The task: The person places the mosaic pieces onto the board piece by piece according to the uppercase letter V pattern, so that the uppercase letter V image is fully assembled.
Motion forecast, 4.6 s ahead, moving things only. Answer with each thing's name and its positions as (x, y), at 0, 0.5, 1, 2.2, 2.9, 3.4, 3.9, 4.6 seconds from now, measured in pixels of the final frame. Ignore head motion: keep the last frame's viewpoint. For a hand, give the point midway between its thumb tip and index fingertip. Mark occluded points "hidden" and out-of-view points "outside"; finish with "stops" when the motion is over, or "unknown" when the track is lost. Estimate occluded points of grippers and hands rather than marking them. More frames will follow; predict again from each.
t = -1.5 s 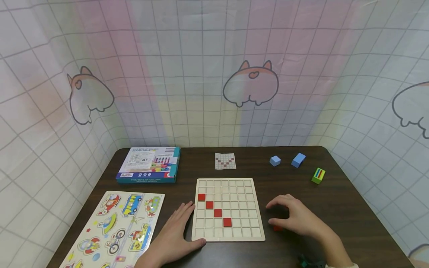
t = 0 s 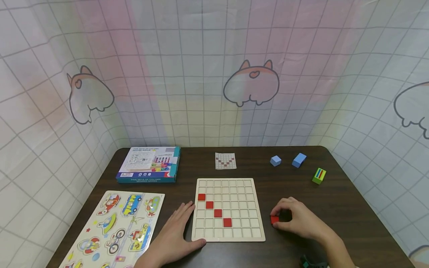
red square mosaic tile: (275, 219) (270, 212) (262, 209) (237, 210) (236, 212) stops
right hand: (269, 217) (264, 211) (257, 207) (233, 209) (231, 210) (234, 210) (245, 206) (261, 203)

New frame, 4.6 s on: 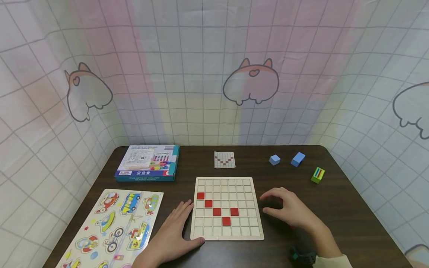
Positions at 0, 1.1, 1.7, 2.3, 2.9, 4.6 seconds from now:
red square mosaic tile: (291, 211) (291, 211) (291, 211) (294, 213) (293, 210) (250, 197)
right hand: (259, 202) (276, 203) (282, 208) (287, 209) (285, 208) (247, 194)

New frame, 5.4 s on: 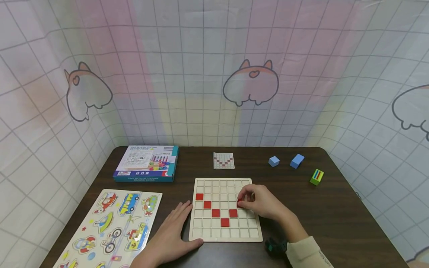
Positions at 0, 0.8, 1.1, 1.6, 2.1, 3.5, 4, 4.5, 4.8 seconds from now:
red square mosaic tile: hidden hidden hidden hidden hidden (288, 217) (282, 212) (273, 200) (265, 195)
right hand: (237, 200) (239, 203) (246, 201) (257, 203) (268, 208) (281, 213) (276, 208) (267, 198) (260, 193)

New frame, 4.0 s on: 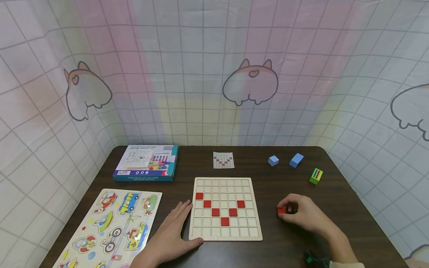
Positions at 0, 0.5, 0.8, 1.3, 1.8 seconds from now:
red square mosaic tile: (282, 211) (273, 199) (265, 194) (255, 191) (249, 194)
right hand: (275, 207) (267, 197) (260, 192) (250, 190) (245, 192)

